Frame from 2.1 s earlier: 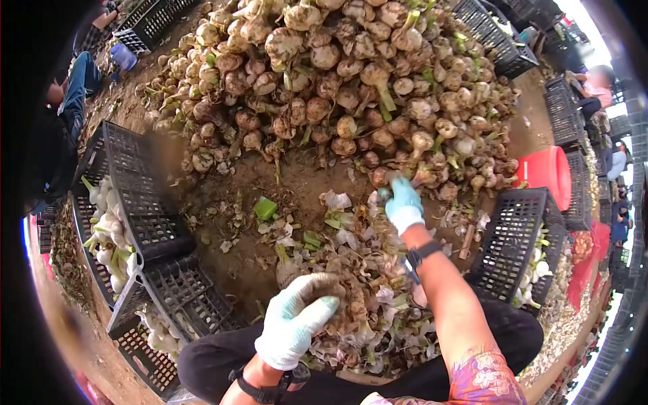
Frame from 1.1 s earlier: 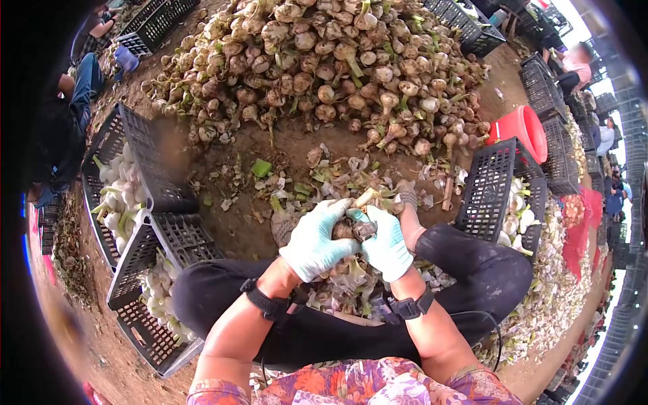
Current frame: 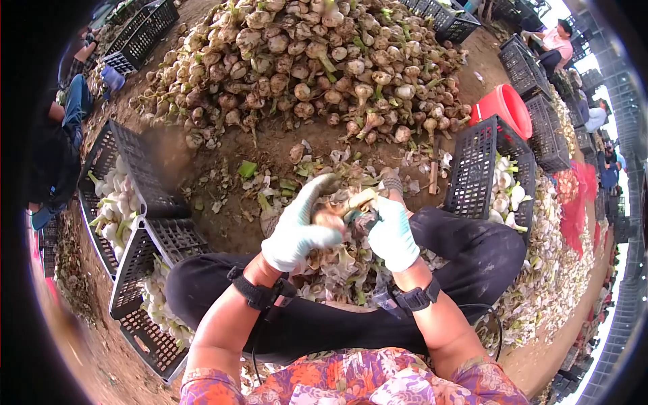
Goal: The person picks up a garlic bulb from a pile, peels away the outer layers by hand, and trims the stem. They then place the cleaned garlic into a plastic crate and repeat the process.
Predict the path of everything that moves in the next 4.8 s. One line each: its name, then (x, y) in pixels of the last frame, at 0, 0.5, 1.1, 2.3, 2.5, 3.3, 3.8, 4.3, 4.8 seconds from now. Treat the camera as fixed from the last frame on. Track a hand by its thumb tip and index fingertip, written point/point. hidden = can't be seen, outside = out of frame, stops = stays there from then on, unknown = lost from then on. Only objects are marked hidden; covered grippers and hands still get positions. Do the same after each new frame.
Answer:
garlic bulb: (330, 219) (325, 207) (331, 209) (322, 214) (327, 217) (318, 222) (303, 201) (503, 171) hidden
left hand: (336, 238)/(332, 186) (339, 234)/(325, 177) (315, 199)/(326, 185) (319, 198)/(325, 195) (323, 200)/(330, 196) (335, 217)/(329, 204) (279, 171)/(303, 177) (307, 195)/(308, 185) (318, 208)/(318, 202)
right hand: (361, 211)/(361, 206) (361, 206)/(353, 194) (356, 217)/(335, 217) (344, 226)/(340, 216) (354, 220)/(348, 208) (340, 226)/(339, 225) (325, 223)/(320, 184) (508, 186)/(499, 172) (378, 129)/(386, 125)

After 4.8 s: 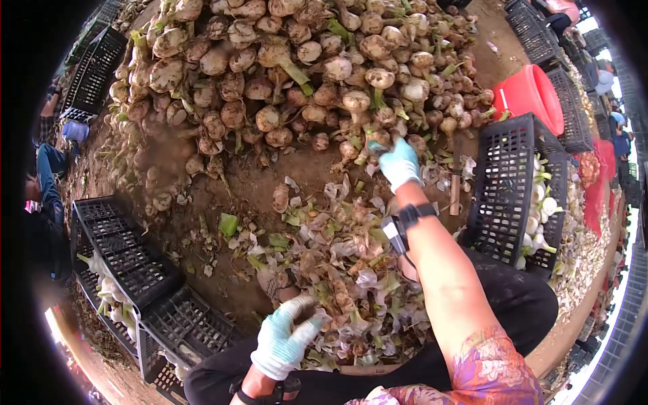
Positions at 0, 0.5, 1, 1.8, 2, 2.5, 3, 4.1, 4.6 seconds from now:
garlic bulb: (379, 141) (324, 245) (310, 396) outside outside outside outside outside (234, 395)
left hand: (313, 322)/(313, 304) (307, 317)/(264, 276) (326, 374)/(317, 333) (329, 389)/(330, 334) outside/(331, 350) (272, 376)/(301, 347) (315, 402)/(309, 360) (228, 377)/(272, 374) (197, 331)/(222, 338)
right hand: (383, 153)/(392, 142) (327, 248)/(324, 227) (343, 347)/(331, 335) (366, 365)/(358, 357) (361, 363)/(349, 356) (355, 370)/(345, 362) (400, 324)/(382, 310) (311, 391)/(291, 385) (290, 374)/(279, 357)

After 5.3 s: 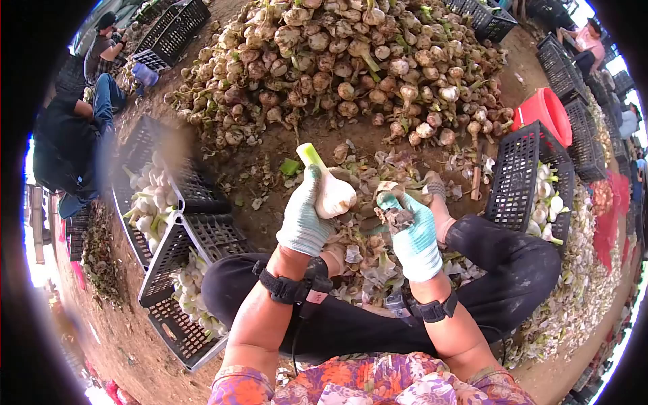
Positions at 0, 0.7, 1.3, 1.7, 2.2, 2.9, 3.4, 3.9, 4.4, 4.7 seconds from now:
garlic bulb: (424, 131) (424, 131) (424, 131) (417, 131) (346, 188) (362, 212) (363, 221) (357, 197) (375, 216) (372, 218)
left hand: (307, 165)/(339, 175) (332, 180)/(346, 180) (257, 151)/(290, 146) (325, 164)/(332, 169) (362, 207)/(353, 170) (377, 231)/(373, 179) (350, 204)/(377, 186) (348, 191)/(357, 179) (374, 229)/(373, 191) (368, 227)/(369, 190)
right hand: (386, 209)/(376, 195) (377, 216)/(370, 199) (430, 156)/(427, 154) (421, 136)/(419, 138) (388, 195)/(377, 175) (388, 207)/(384, 192) (398, 210)/(394, 196) (399, 216)/(393, 202) (405, 227)/(396, 198) (409, 229)/(398, 208)

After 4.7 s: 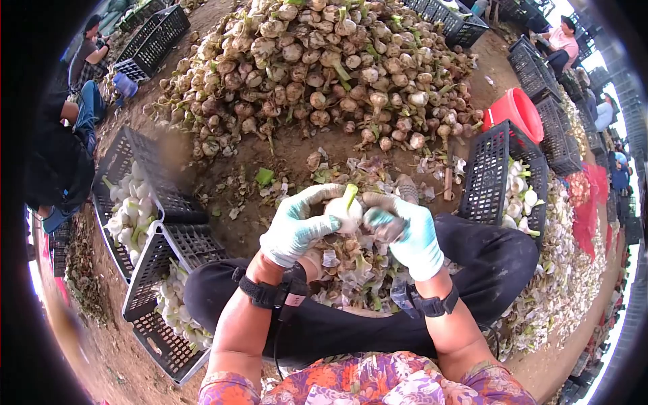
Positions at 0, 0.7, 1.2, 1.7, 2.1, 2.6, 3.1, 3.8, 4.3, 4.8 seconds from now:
garlic bulb: (343, 214) (347, 221) (350, 223) (327, 217) (296, 200) (312, 197) (407, 176) hidden hidden hidden
garlic bulb: (416, 141) (416, 141) (416, 141) (416, 141) (416, 141) (416, 141) (416, 141) (418, 136) (317, 191) (332, 210)
left hand: (340, 223)/(340, 190) (344, 230)/(348, 200) (347, 230)/(350, 202) (312, 193)/(330, 186) (264, 172)/(303, 174) (312, 195)/(314, 168) (325, 188)/(313, 167) (328, 205)/(323, 198) (325, 200)/(313, 181) (349, 227)/(343, 180)
right hand: (380, 224)/(368, 205) (380, 218)/(370, 205) (375, 231)/(370, 214) (374, 231)/(375, 225) (350, 216)/(349, 180) (366, 207)/(355, 187) (413, 180)/(403, 176) (415, 143)/(423, 134) (339, 196)/(334, 169) (358, 205)/(351, 193)

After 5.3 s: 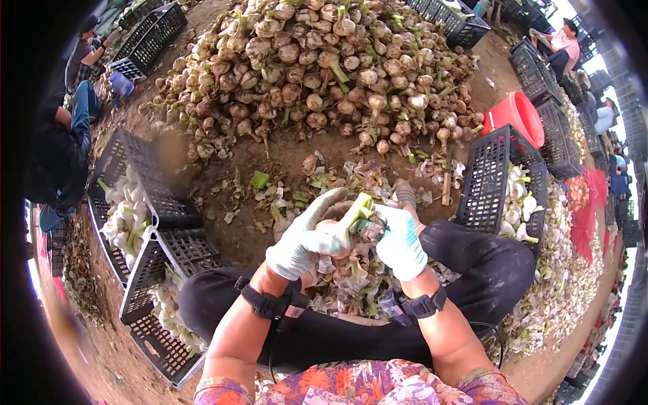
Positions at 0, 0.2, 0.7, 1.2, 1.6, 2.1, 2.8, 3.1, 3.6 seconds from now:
garlic bulb: (333, 233) (335, 214) (326, 216) (337, 226) (326, 211) (324, 225) hidden hidden hidden
garlic bulb: (398, 138) (398, 138) (398, 138) (398, 138) (398, 138) (398, 138) (405, 137) (395, 146) (333, 223)
left hand: (338, 240)/(342, 191) (341, 232)/(343, 194) (343, 221)/(328, 193) (347, 237)/(335, 186) (306, 200)/(313, 188) (293, 191)/(320, 191) (322, 194)/(319, 197) (322, 200)/(317, 197) (339, 231)/(330, 194)
right hand: (364, 220)/(360, 215) (372, 219)/(367, 215) (368, 232)/(358, 217) (363, 233)/(360, 223) (371, 246)/(369, 241) (325, 232)/(333, 191) (411, 134)/(414, 133) (395, 137)/(396, 134) (347, 220)/(341, 206)

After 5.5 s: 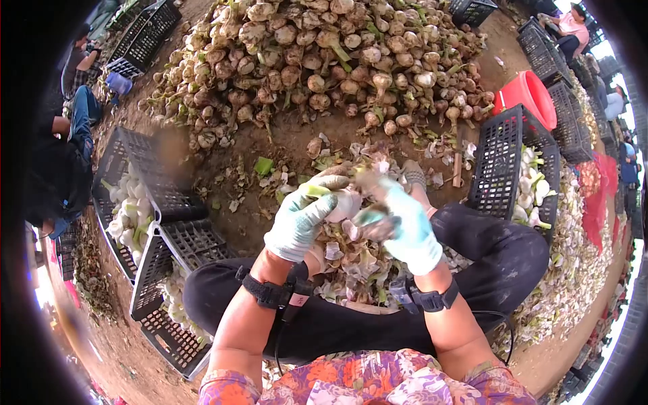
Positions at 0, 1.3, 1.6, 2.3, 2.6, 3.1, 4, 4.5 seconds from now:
garlic bulb: (342, 205) (317, 205) (314, 222) (123, 301) hidden hidden hidden hidden
garlic bulb: (390, 128) (390, 128) (390, 128) (390, 128) (390, 128) (375, 137) (334, 204) (337, 208)
left hand: (331, 201)/(338, 179) (303, 178)/(317, 181) (314, 188)/(329, 182) (120, 226)/(112, 223) (247, 160)/(285, 165) (313, 176)/(314, 176) (348, 214)/(344, 172) (342, 217)/(343, 174)
right hand: (369, 213)/(364, 180) (376, 207)/(361, 186) (340, 220)/(331, 203) (367, 212)/(355, 200) (398, 151)/(397, 147) (376, 141)/(379, 129) (365, 219)/(357, 195) (372, 212)/(358, 200)

